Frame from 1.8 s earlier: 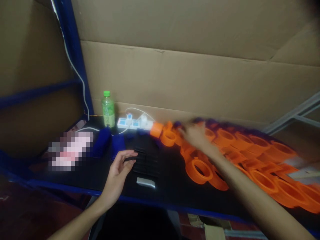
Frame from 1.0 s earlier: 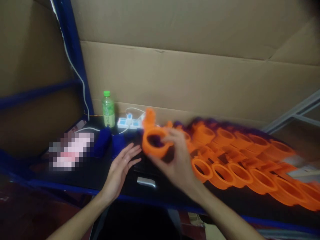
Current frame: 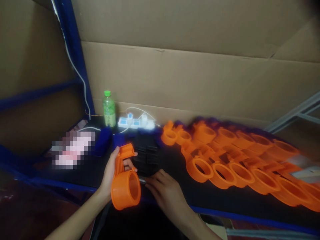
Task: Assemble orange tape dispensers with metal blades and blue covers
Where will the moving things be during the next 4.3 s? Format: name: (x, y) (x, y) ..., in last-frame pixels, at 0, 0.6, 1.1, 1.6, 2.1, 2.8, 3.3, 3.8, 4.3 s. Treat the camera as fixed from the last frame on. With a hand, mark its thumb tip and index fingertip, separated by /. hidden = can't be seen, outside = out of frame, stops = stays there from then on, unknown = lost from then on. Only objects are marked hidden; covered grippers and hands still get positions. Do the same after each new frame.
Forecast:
orange tape dispenser body: (125, 180) (128, 184) (128, 193) (130, 200) (132, 203) (128, 198) (129, 193) (134, 193) (133, 192)
metal blade: hidden (149, 171) (149, 159) (145, 160) (136, 158) (134, 156) (132, 155) (129, 154) (125, 153)
small black plastic piece: hidden hidden hidden hidden hidden hidden (159, 167) (134, 157) (128, 157)
left hand: (119, 146)/(134, 151) (125, 148)/(137, 155) (136, 156)/(140, 155) (142, 162)/(145, 164) (142, 162)/(144, 163) (133, 157)/(138, 160) (131, 155)/(137, 160) (137, 159)/(136, 156) (133, 157)/(133, 156)
right hand: (149, 183)/(143, 180) (154, 172)/(151, 170) (153, 160)/(151, 160) (149, 162)/(148, 162) (139, 158)/(141, 162) (137, 140)/(135, 140) (162, 172)/(157, 166) (139, 157)/(132, 153) (134, 158)/(126, 154)

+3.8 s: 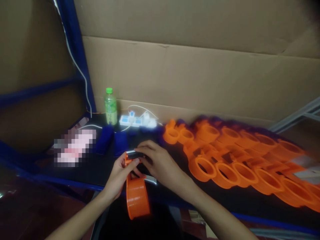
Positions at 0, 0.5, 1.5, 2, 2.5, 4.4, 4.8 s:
orange tape dispenser body: (136, 191) (134, 190) (128, 185) (131, 183) (129, 188) (128, 175) (134, 174)
metal blade: (131, 152) (127, 152) (125, 148) (124, 148) (124, 149) hidden hidden
small black plastic piece: (136, 155) (131, 155) (126, 152) (124, 152) (124, 153) hidden hidden
small blue plastic cap: hidden hidden (135, 137) (131, 150) (128, 156) (117, 148) (115, 150)
blue plastic cover: hidden hidden (121, 139) (121, 139) (121, 139) (129, 130) (134, 150)
left hand: (139, 158)/(138, 154) (136, 155)/(135, 154) (121, 149)/(135, 155) (121, 149)/(129, 158) (120, 150)/(131, 161) (116, 146)/(120, 144) (119, 148)/(119, 144)
right hand: (142, 155)/(134, 152) (137, 156)/(129, 152) (137, 137)/(134, 135) (136, 153)/(130, 147) (135, 159)/(128, 153) (133, 128)/(131, 125) (135, 160)/(138, 150)

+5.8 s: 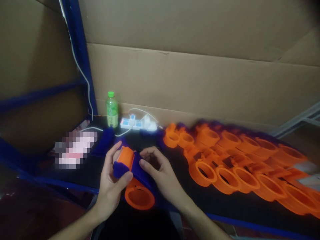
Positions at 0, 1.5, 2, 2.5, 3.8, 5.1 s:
orange tape dispenser body: (137, 185) (192, 128) (188, 130) stops
orange tape dispenser body: (171, 137) (171, 137) (171, 137) (170, 136) (128, 180) (130, 188)
blue plastic cover: (141, 171) (186, 116) (185, 120) stops
left hand: (132, 168)/(118, 143) (136, 159)/(138, 152) (137, 160)/(140, 157) (136, 160)/(141, 157) (128, 151)/(133, 151) (135, 157)/(137, 160)
right hand: (141, 160)/(141, 157) (188, 129)/(193, 126) (185, 132)/(193, 131) (174, 142)/(173, 135) (153, 185)/(146, 179) (156, 162)/(155, 158)

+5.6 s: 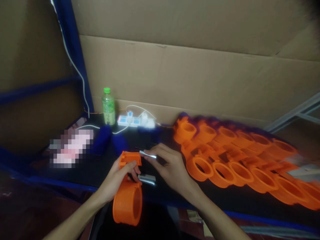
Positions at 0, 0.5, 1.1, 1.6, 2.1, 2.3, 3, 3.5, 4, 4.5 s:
orange tape dispenser body: (127, 193) (126, 196) (130, 201) (129, 197) (126, 189) (125, 188) (134, 183) (128, 184) (124, 188) (130, 178)
metal blade: (149, 155) (143, 156) (142, 160) (136, 155) (131, 150) (131, 150) (130, 147) (127, 147) (128, 149) (123, 144)
small black plastic piece: hidden hidden hidden hidden hidden (153, 145) (132, 151) (128, 151) (128, 153) (125, 148)
left hand: (136, 158)/(137, 162) (137, 162)/(136, 164) (142, 166)/(141, 165) (138, 161)/(137, 160) (127, 151)/(134, 163) (126, 151)/(134, 163) (131, 152)/(130, 146) (127, 151)/(129, 151) (125, 149)/(134, 158) (124, 146)/(127, 146)
right hand: (147, 156)/(144, 155) (147, 160)/(145, 160) (145, 160)/(142, 159) (143, 145)/(141, 147) (157, 145)/(152, 142) (156, 143)/(152, 142) (140, 153)/(133, 151) (146, 137)/(141, 135) (158, 133)/(161, 129) (156, 129)/(154, 129)

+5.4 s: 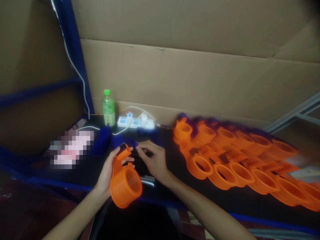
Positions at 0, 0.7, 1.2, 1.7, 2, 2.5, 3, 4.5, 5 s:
orange tape dispenser body: (125, 180) (125, 184) (123, 189) (124, 194) (122, 202) (128, 190) (123, 184) (141, 182) (142, 187)
metal blade: (121, 145) (120, 148) (122, 150) (124, 152) hidden hidden hidden hidden hidden
small black plastic piece: (122, 148) (123, 150) (124, 152) (126, 155) hidden hidden hidden hidden hidden
small blue plastic cap: (135, 146) (129, 152) (130, 153) (130, 157) (125, 159) (120, 153) (116, 149) (120, 159) (127, 180)
blue plastic cover: (118, 140) (118, 140) (118, 140) (118, 140) (118, 140) (118, 140) (121, 138) (144, 162) (149, 175)
left hand: (121, 148)/(129, 148) (124, 149)/(126, 152) (126, 151)/(126, 154) (127, 154)/(127, 155) (123, 155)/(126, 166) (121, 151)/(119, 152) (117, 147)/(113, 152) (127, 158)/(117, 155) (137, 176)/(120, 164)
right hand: (138, 148)/(134, 148) (133, 162)/(130, 155) (134, 159)/(134, 152) (134, 164)/(133, 157) (131, 165)/(126, 157) (122, 158)/(117, 147) (124, 140)/(125, 138) (135, 165)/(136, 153) (142, 157)/(138, 157)

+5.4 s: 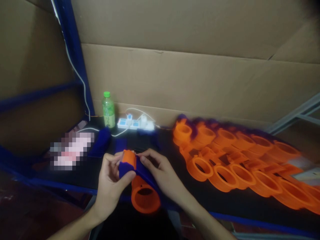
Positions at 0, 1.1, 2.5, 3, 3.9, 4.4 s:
orange tape dispenser body: (142, 189) (166, 132) (168, 136) stops
blue plastic cover: (146, 173) (162, 124) (165, 125) stops
left hand: (133, 168)/(119, 160) (129, 157)/(132, 152) (130, 157)/(135, 158) (131, 157)/(136, 159) (122, 151)/(130, 151) (123, 155)/(128, 157)
right hand: (144, 155)/(138, 156) (163, 137)/(166, 130) unknown

